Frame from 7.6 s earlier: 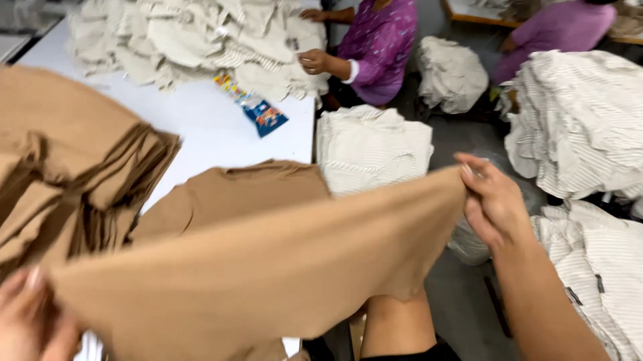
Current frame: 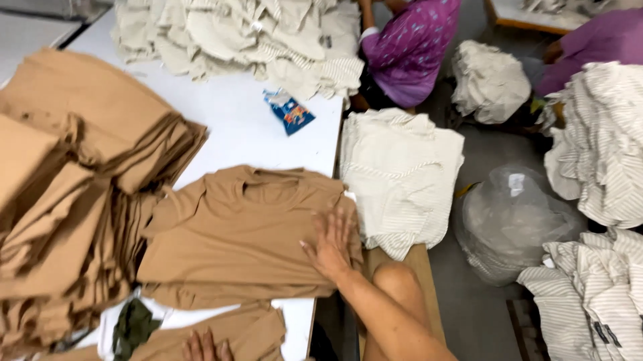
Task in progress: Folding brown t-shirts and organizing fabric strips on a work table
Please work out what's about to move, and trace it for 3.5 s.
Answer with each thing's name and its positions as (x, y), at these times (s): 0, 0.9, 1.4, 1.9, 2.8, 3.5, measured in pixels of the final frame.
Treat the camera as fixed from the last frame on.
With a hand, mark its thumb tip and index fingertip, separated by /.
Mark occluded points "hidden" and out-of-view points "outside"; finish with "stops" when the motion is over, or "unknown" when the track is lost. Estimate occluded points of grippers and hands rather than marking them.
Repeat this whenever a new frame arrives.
left hand: (225, 338)/(208, 329) (228, 343)/(206, 328) (231, 346)/(207, 330) (231, 347)/(207, 330) outside outside
right hand: (301, 243)/(315, 213) (297, 272)/(296, 243) (335, 198)/(339, 197) (325, 193)/(330, 186) (279, 337)/(274, 326) outside

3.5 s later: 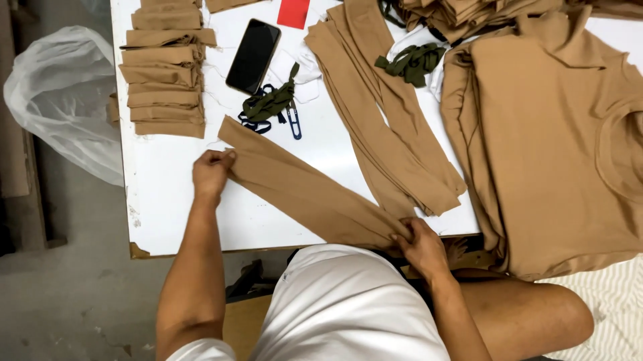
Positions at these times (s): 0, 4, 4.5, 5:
long brown fabric strip: (313, 196) hidden (507, 315) (560, 192)

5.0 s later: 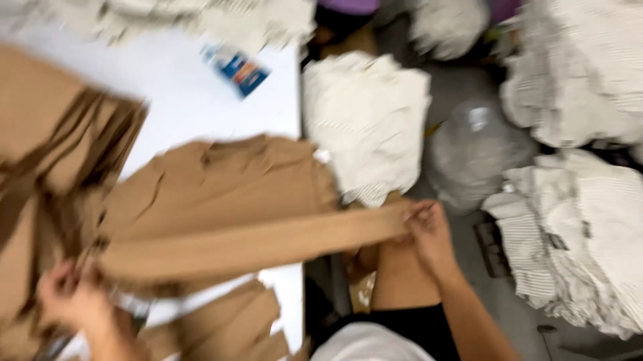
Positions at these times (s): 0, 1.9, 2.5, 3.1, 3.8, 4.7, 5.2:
long brown fabric strip: (251, 246) (225, 211) stops
left hand: (91, 262)/(69, 267) (231, 334)/(211, 328) outside outside outside outside outside
right hand: (405, 220)/(415, 213) (298, 346)/(296, 348) outside (312, 348)/(310, 333) (318, 342)/(315, 330) (320, 326)/(317, 317) (318, 330)/(317, 319)

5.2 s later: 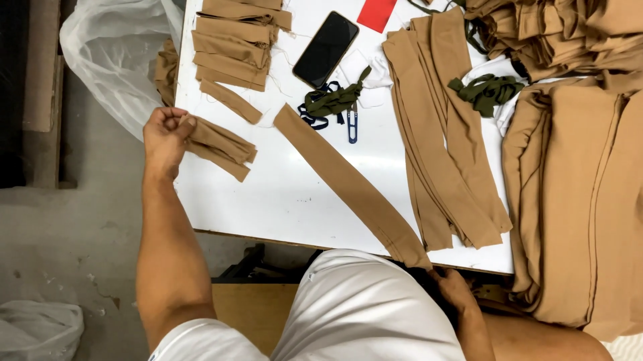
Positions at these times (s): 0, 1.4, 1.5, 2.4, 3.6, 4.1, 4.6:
brown t-shirt: (585, 211) (585, 211) (585, 211) (612, 214) (597, 195) (594, 193) (575, 191)
bunch of short brown fabric strips: (218, 146) (619, 208) (615, 209) outside outside outside outside
left hand: (191, 120)/(185, 115) (583, 164)/(586, 151) (575, 160)/(578, 151) (576, 157)/(576, 150) (580, 166)/(577, 155) (574, 163)/(575, 152) (556, 143)/(557, 124)
right hand: (428, 269)/(427, 264) (487, 312)/(490, 308) (509, 324)/(509, 322) outside (621, 328)/(636, 337) (585, 316)/(546, 307) (536, 309)/(537, 309)

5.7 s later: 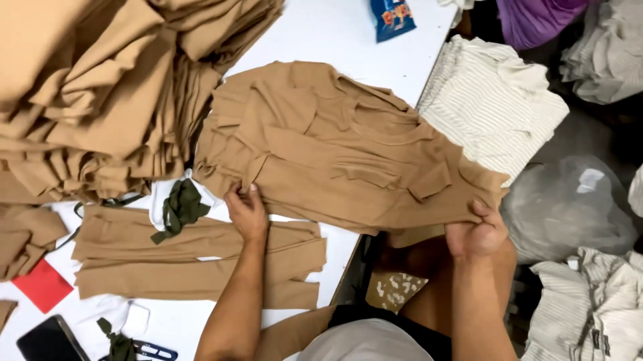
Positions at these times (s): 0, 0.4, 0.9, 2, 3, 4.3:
brown t-shirt: (337, 155) (307, 154) (290, 155) (306, 172) (329, 205) (306, 211)
left hand: (252, 187)/(239, 184) (255, 186)/(241, 182) (258, 194)/(245, 192) (291, 211)/(316, 217) (281, 220)/(279, 212) (310, 215)/(304, 198)
right hand: (476, 203)/(477, 172) (259, 161)/(267, 133) (290, 134)/(289, 103) (356, 192)/(350, 192) (370, 218)/(361, 216) (347, 193)/(348, 174)

